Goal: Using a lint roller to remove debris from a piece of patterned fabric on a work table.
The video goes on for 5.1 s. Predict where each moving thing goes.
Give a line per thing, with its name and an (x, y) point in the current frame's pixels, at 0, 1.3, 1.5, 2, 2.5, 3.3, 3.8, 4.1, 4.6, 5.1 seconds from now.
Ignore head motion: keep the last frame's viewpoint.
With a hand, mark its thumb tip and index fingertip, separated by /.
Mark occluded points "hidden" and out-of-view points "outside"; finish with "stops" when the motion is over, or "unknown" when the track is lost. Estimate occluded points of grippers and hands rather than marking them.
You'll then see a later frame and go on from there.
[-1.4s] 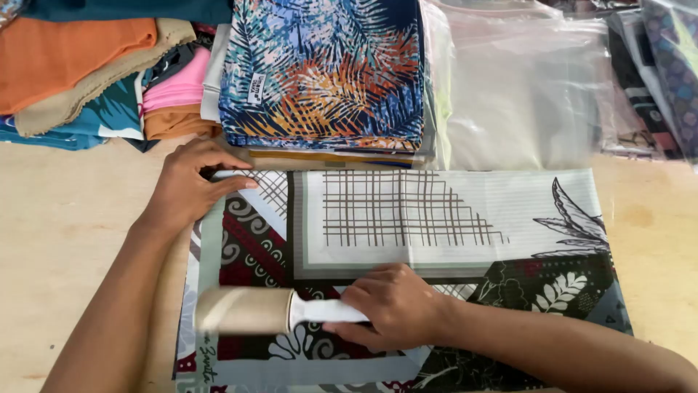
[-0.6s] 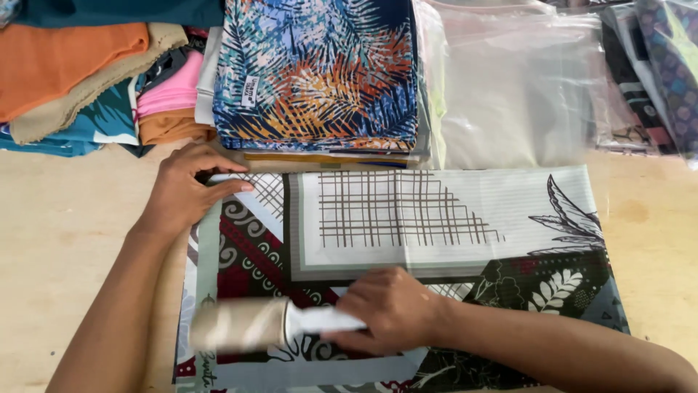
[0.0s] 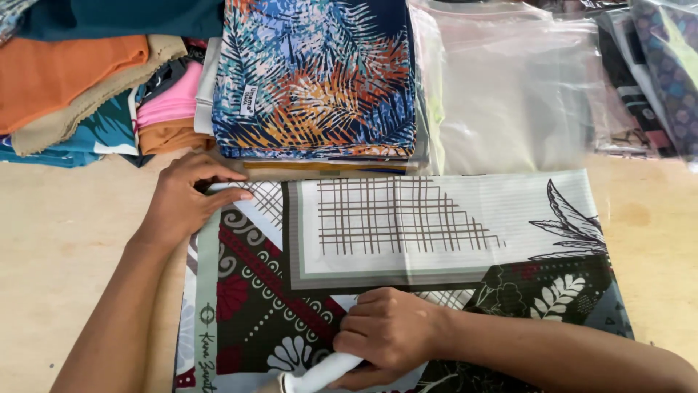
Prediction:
lint roller with white handle: (286, 385) (275, 325) (280, 377) (273, 368) (270, 354) (319, 376) (273, 359) (275, 380) (269, 369) (272, 322)
right hand: (328, 385)/(350, 348) (324, 337)/(349, 315) (327, 377)/(348, 347) (326, 367)/(342, 339) (320, 363)/(346, 338) (340, 379)/(347, 353) (326, 364)/(345, 339) (323, 377)/(347, 344) (327, 364)/(342, 341) (321, 336)/(343, 315)

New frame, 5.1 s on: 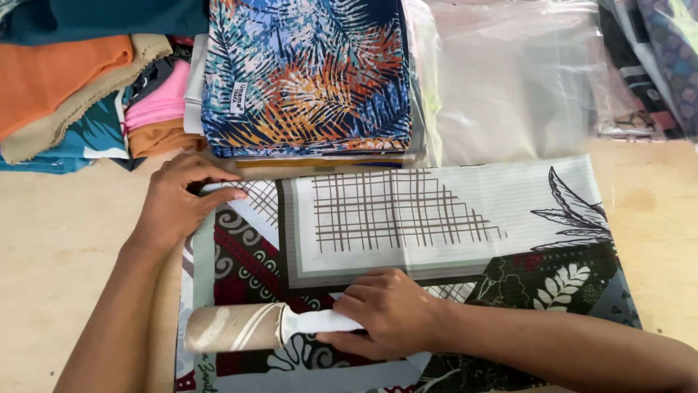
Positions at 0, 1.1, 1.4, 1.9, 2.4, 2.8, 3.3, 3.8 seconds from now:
lint roller with white handle: (270, 325) (272, 387) (270, 334) (272, 381) (268, 346) (270, 339) (270, 359) (334, 387)
right hand: (320, 338)/(343, 315) (325, 380)/(349, 350) (315, 346)/(340, 327) (316, 372)/(349, 344) (314, 354)/(339, 328) (319, 345)/(331, 319) (323, 361)/(342, 335) outside/(350, 356)

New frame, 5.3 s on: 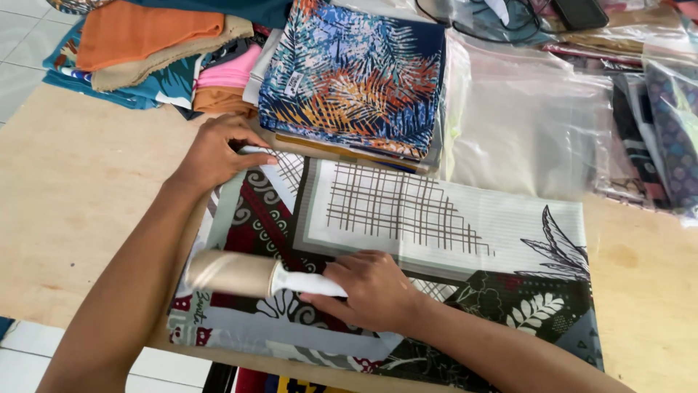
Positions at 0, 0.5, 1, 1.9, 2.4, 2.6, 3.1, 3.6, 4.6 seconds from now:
lint roller with white handle: (265, 277) (274, 274) (285, 228) (321, 292) (331, 281) (341, 284) hidden hidden (390, 85)
right hand: (306, 298)/(335, 285) (310, 298)/(335, 287) (321, 265)/(352, 264) (317, 301)/(338, 292) (331, 282)/(345, 282) (340, 278)/(346, 285) (331, 289)/(344, 296) (333, 288)/(349, 294) (422, 110)/(441, 101)

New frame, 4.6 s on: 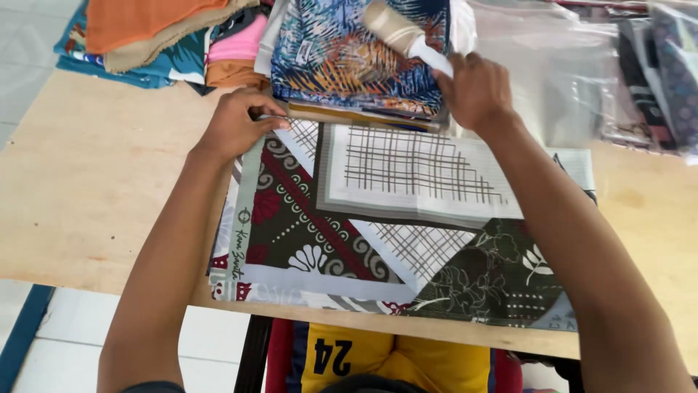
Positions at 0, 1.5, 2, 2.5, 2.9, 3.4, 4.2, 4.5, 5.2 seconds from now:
lint roller with white handle: (409, 39) hidden (454, 70) (454, 70) (417, 27) (376, 174) (328, 175) (341, 184) (338, 161)
folded green, maroon and white patterned fabric: (412, 221) (440, 143) (457, 218) (450, 212) stops
left hand: (290, 125)/(285, 114) (154, 150)/(168, 151) (261, 268)/(273, 270) (247, 273)/(266, 253) (370, 325)/(391, 295) (310, 318)/(327, 281) stops

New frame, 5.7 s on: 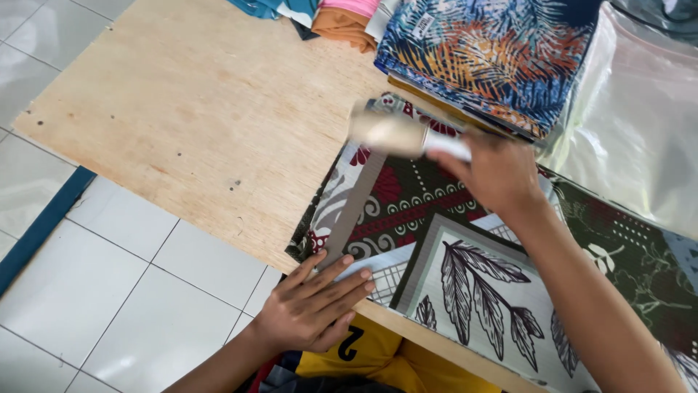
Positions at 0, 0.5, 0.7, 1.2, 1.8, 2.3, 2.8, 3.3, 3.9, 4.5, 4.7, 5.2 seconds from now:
lint roller with white handle: (417, 139) (506, 229) (493, 239) (473, 271) (672, 321) outside (696, 271) outside outside outside outside outside
left hand: (351, 314)/(373, 285) (333, 203)/(363, 180) (429, 153)/(462, 140) (429, 154)/(454, 144) (427, 229)/(438, 171) (419, 228)/(424, 167) outside outside outside outside outside (586, 310)/(606, 334)
right hand: (434, 158)/(467, 149) (521, 255)/(534, 245) (504, 272)/(526, 273) (478, 312)/(502, 298) (614, 375)/(634, 374) (694, 305)/outside (695, 271)/outside outside outside outside outside outside

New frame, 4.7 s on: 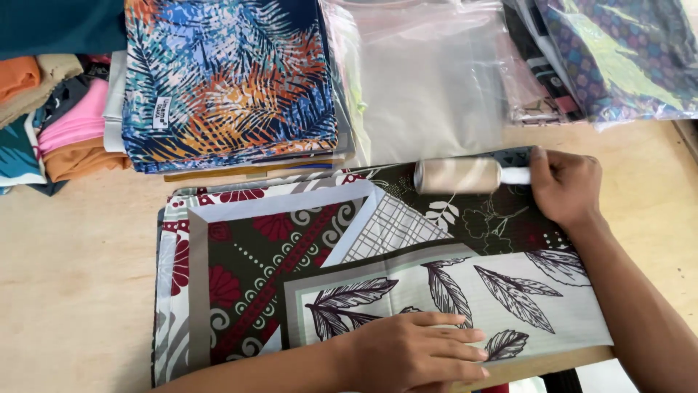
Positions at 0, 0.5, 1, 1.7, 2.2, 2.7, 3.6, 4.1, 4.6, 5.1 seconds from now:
lint roller with white handle: (489, 175) (494, 155) (500, 150) (501, 207) (517, 152) (495, 148) (540, 116) (600, 163) (543, 187) (556, 166)
left hand: (458, 382)/(484, 375) (428, 293)/(453, 305) (427, 293)/(449, 305) (431, 307)/(456, 315) (441, 314)/(461, 323) (438, 311)/(458, 320) (398, 274)/(416, 259) (319, 307)/(330, 271) outside/(559, 370) outside/(559, 368)
right hand: (538, 149)/(547, 189) (553, 139)/(565, 182) (555, 140)/(558, 180) (542, 166)/(536, 193) (563, 143)/(558, 181) (552, 141)/(558, 181) (568, 133)/(552, 154) (635, 133)/(623, 173) (591, 166)/(607, 194) (624, 151)/(619, 189)

